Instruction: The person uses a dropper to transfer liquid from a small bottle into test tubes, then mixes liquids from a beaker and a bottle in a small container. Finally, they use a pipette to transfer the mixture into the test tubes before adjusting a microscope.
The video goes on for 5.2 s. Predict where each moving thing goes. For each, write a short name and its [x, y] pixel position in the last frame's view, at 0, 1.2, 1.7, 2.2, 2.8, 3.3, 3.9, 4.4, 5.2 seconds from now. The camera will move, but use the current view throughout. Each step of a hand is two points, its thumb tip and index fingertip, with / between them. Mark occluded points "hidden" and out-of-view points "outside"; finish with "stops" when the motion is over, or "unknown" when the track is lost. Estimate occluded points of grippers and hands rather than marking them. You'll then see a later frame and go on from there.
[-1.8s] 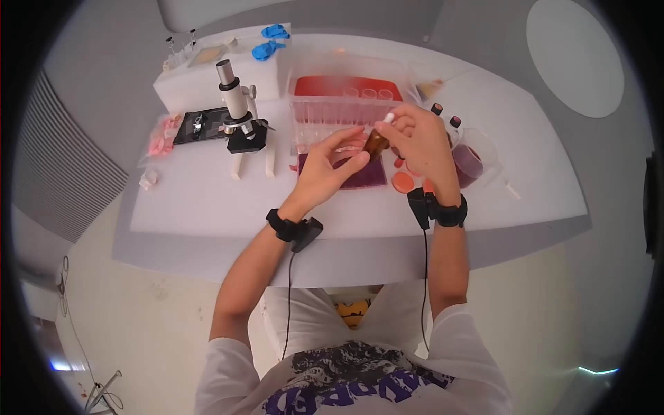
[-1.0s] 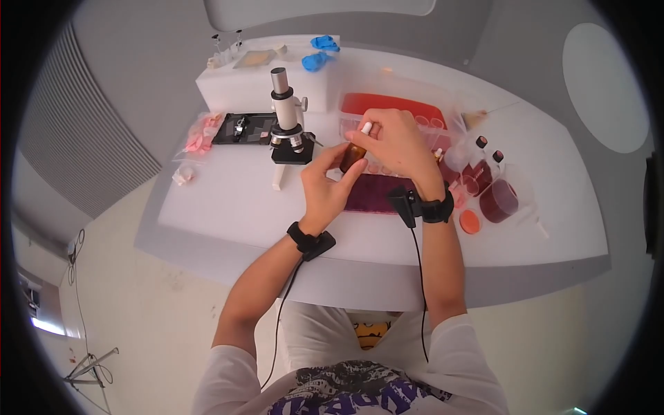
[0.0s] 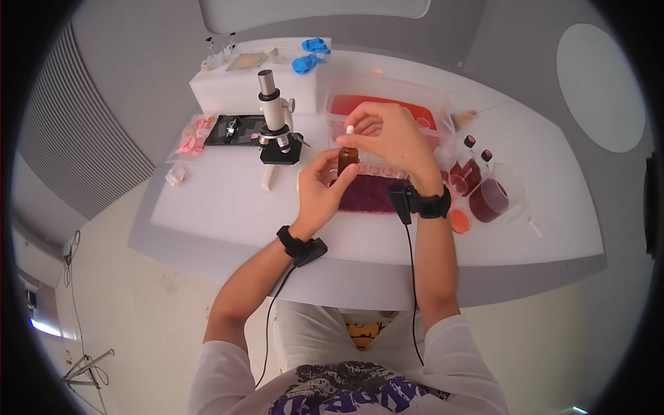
small amber glass bottle: [349, 161] [339, 157] [337, 156] [343, 165] [342, 163] [340, 163] [323, 155] [322, 156] [336, 156]
dropper cap with white bulb and gold collar: [350, 137] [353, 122] [357, 95] [341, 103] [339, 107] [340, 106] [324, 132] [335, 140] [355, 100]
left hand: [354, 167]/[349, 151] [350, 164]/[339, 146] [346, 162]/[337, 150] [354, 170]/[345, 159] [352, 170]/[345, 157] [352, 169]/[342, 158] [336, 155]/[321, 143] [336, 158]/[321, 142] [345, 161]/[337, 152]
right hand: [343, 138]/[356, 134] [355, 114]/[356, 112] [363, 85]/[364, 87] [341, 95]/[349, 94] [341, 98]/[349, 100] [338, 98]/[346, 97] [321, 129]/[330, 126] [337, 133]/[344, 132] [358, 91]/[362, 92]

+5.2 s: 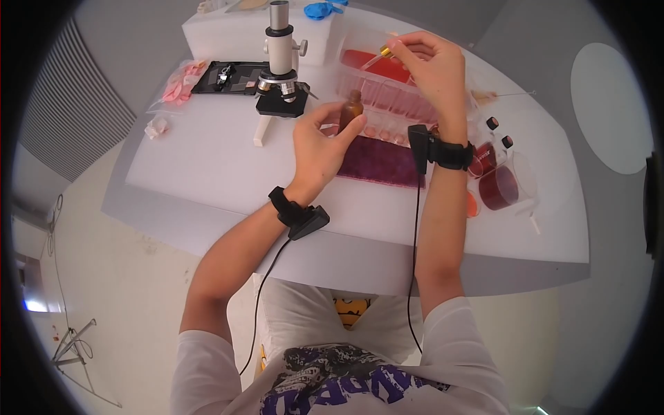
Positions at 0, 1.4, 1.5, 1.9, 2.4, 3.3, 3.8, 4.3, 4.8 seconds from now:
small amber glass bottle: [351, 113] [346, 113] [345, 113] [347, 113] [355, 117] [355, 118] [354, 117] [341, 112] [335, 106]
dropper cap with white bulb and gold collar: [385, 52] [377, 65] [375, 66] [358, 88] [366, 86] [368, 58] [363, 56] [367, 64] [357, 84]
left hand: [362, 120]/[352, 108] [358, 120]/[348, 102] [359, 120]/[348, 100] [359, 119]/[346, 99] [367, 126]/[352, 106] [370, 127]/[357, 109] [368, 126]/[356, 109] [355, 115]/[341, 95] [347, 109]/[335, 86]
right hand: [392, 42]/[394, 44] [380, 54]/[386, 56] [376, 53]/[383, 55] [355, 82]/[366, 81] [363, 86]/[371, 87] [369, 48]/[377, 48] [367, 50]/[369, 47] [375, 51]/[380, 53] [359, 84]/[359, 80]

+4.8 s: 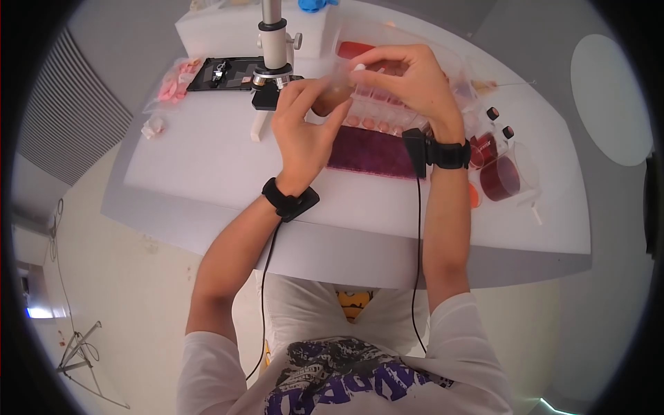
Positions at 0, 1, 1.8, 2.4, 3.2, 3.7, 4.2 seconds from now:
small amber glass bottle: [331, 99] [353, 116] [340, 111] [348, 112] [359, 143] [359, 142] [342, 122]
dropper cap with white bulb and gold collar: [353, 76] [366, 52] [363, 63] [353, 92] [372, 42] [370, 46] [374, 50]
left hand: [343, 102]/[330, 79] [364, 125]/[355, 109] [351, 114]/[342, 97] [364, 118]/[352, 97] [366, 157]/[366, 136] [368, 157]/[370, 134] [355, 134]/[349, 115]
right hand: [354, 76]/[355, 72] [368, 44]/[375, 42] [362, 55]/[364, 49] [355, 91]/[359, 87] [368, 37]/[372, 37] [369, 42]/[371, 40] [375, 34]/[378, 34]

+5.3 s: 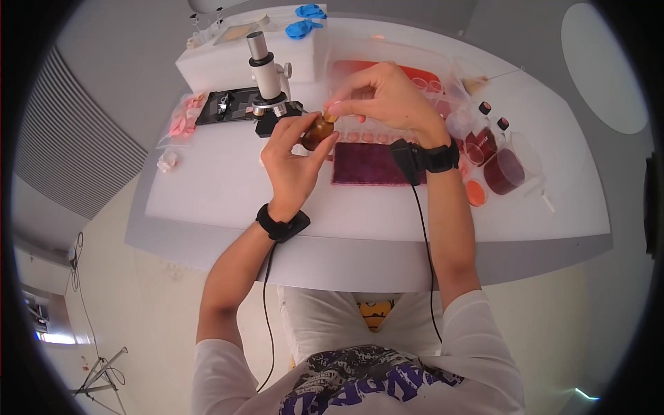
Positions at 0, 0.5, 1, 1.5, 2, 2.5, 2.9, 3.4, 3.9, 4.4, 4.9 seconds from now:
small amber glass bottle: [317, 132] [335, 137] [332, 135] [330, 133] [324, 132] [313, 130] [311, 130] [311, 130] [328, 132] [332, 136] [333, 135]
dropper cap with white bulb and gold collar: [329, 114] [354, 67] [348, 70] [348, 66] [337, 80] [325, 112] [327, 114] [328, 115] [336, 89] [352, 65] [350, 68]
left hand: [332, 134]/[318, 114] [343, 143]/[337, 130] unknown
right hand: [333, 111]/[334, 108] [353, 65]/[355, 65] [349, 64]/[354, 64] [351, 56]/[355, 54] [338, 75]/[339, 71] [325, 113]/[324, 106] [330, 116]/[327, 108] [333, 116]/[329, 107] [332, 89]/[332, 87] [354, 55]/[356, 54] [350, 60]/[353, 59]

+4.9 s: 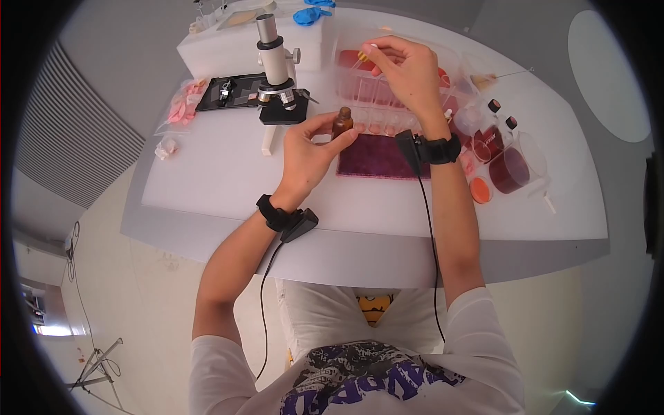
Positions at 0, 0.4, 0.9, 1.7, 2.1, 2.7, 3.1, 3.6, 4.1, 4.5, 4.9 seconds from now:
small amber glass bottle: [342, 124] [343, 125] [343, 126] [341, 126] [333, 121] [328, 120] [328, 119] [328, 118] [331, 120] [338, 126] [343, 129]
dropper cap with white bulb and gold collar: [363, 56] [365, 54] [364, 54] [363, 54] [352, 70] [344, 109] [346, 108] [346, 109] [350, 112] [364, 77] [370, 57]
left hand: [354, 134]/[347, 118] [355, 135]/[348, 119] [356, 135]/[349, 120] [354, 134]/[347, 119] [349, 126]/[336, 108] [339, 126]/[329, 100] [340, 126]/[328, 100] [338, 125]/[330, 96] [342, 128]/[332, 100] [352, 131]/[341, 110] [354, 137]/[344, 116]

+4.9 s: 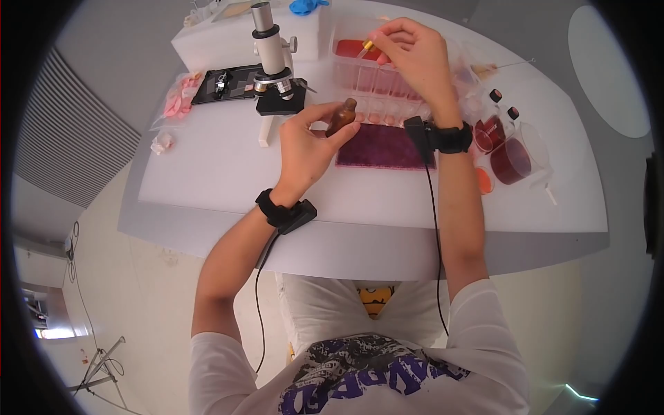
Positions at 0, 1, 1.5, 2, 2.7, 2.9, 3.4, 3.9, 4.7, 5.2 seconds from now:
small amber glass bottle: [342, 118] [343, 118] [330, 110] [320, 106] [321, 107] [325, 108] [339, 114] [342, 115] [341, 115] [334, 112]
dropper cap with white bulb and gold collar: [369, 45] [366, 46] [360, 50] [338, 89] [341, 95] [343, 91] [371, 53] [386, 42] [381, 44] [345, 76]
left hand: [353, 126]/[343, 105] [355, 126]/[345, 105] [347, 114]/[329, 95] [336, 110]/[321, 85] [339, 113]/[326, 88] [340, 113]/[327, 88] [354, 120]/[342, 102] [356, 123]/[345, 104] [355, 122]/[343, 103] [348, 117]/[332, 97]
right hand: [369, 36]/[373, 37] [366, 37]/[372, 38] [365, 34]/[372, 39] [342, 92]/[345, 81] [347, 97]/[349, 89] [345, 93]/[349, 87] [373, 39]/[375, 43] [394, 32]/[398, 35] [386, 32]/[392, 33] [350, 64]/[357, 62]

